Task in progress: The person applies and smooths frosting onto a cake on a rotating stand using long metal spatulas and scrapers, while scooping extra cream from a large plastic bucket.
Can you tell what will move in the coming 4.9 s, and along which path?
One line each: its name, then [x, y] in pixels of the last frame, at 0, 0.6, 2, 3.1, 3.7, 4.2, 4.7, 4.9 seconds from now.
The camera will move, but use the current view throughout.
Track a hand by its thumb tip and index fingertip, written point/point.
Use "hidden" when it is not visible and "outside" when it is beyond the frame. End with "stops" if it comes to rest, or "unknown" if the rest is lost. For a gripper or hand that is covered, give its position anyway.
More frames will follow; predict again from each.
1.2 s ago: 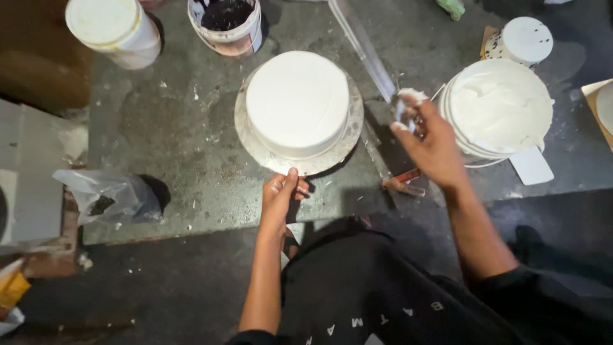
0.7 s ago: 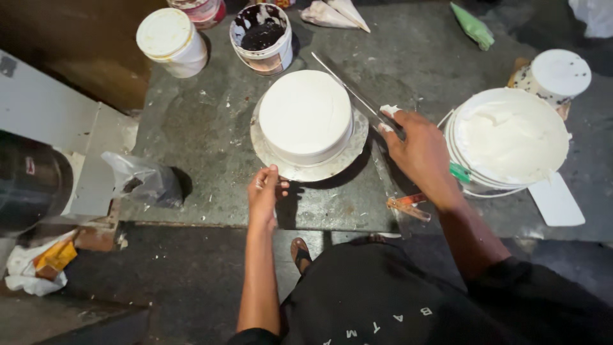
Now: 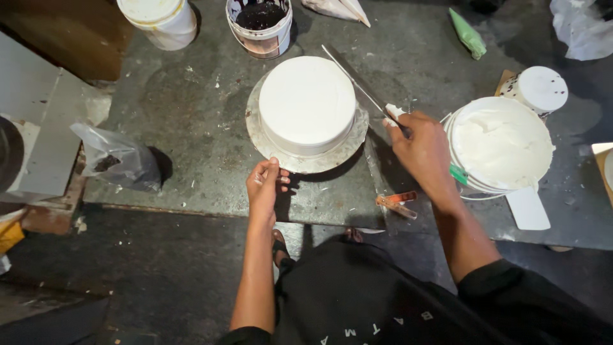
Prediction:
long metal spatula with green handle: [379, 108] [351, 117] [475, 145] [377, 120] [370, 105] [362, 111] [350, 106] [351, 107]
round white frosted cake: [306, 104] [305, 104] [323, 100] [285, 113] [295, 110] [292, 107] stops
round metal cake turntable: [306, 124] [304, 123] [325, 119] [284, 133] [294, 130] [290, 126] stops
left hand: [274, 160]/[280, 167] [277, 161]/[284, 168] [399, 203]/[404, 206] [284, 165]/[290, 168] [246, 155]/[262, 156] [285, 168]/[291, 173] [274, 162]/[279, 168] [274, 162]/[280, 167]
right hand: [386, 123]/[392, 111] [361, 136]/[368, 129] [525, 125]/[520, 112] [372, 160]/[385, 125] [380, 145]/[387, 120] [374, 143]/[380, 120] [366, 139]/[373, 120] [365, 139]/[373, 121]

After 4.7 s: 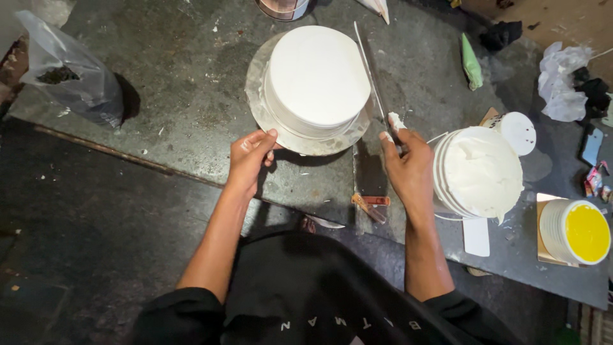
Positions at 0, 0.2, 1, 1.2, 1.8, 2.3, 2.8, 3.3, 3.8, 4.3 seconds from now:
long metal spatula with green handle: [377, 99] [377, 101] [292, 121] [312, 117] [457, 125] [447, 172] [415, 129] [395, 109] [389, 111] [375, 107]
round white frosted cake: [317, 80] [317, 81] [314, 82] [314, 81] [324, 81] [324, 81] [326, 78] [329, 76] [324, 78] [323, 82]
round metal cake turntable: [309, 98] [309, 99] [306, 100] [306, 100] [318, 100] [318, 100] [320, 96] [323, 95] [317, 98] [316, 100]
left hand: [274, 133]/[277, 141] [274, 133]/[277, 140] [273, 136]/[276, 142] [274, 136]/[278, 144] [392, 185]/[391, 206] [355, 211]/[345, 226] [282, 136]/[290, 149] [279, 129]/[285, 139] [283, 143]/[286, 152] [283, 145]/[287, 154]
right hand: [383, 137]/[394, 121] [383, 137]/[393, 121] [317, 157]/[315, 142] [333, 153]/[323, 137] [452, 139]/[443, 130] [491, 178]/[484, 165] [399, 166]/[419, 140] [401, 140]/[407, 125] [396, 136]/[400, 124] [381, 135]/[385, 133]

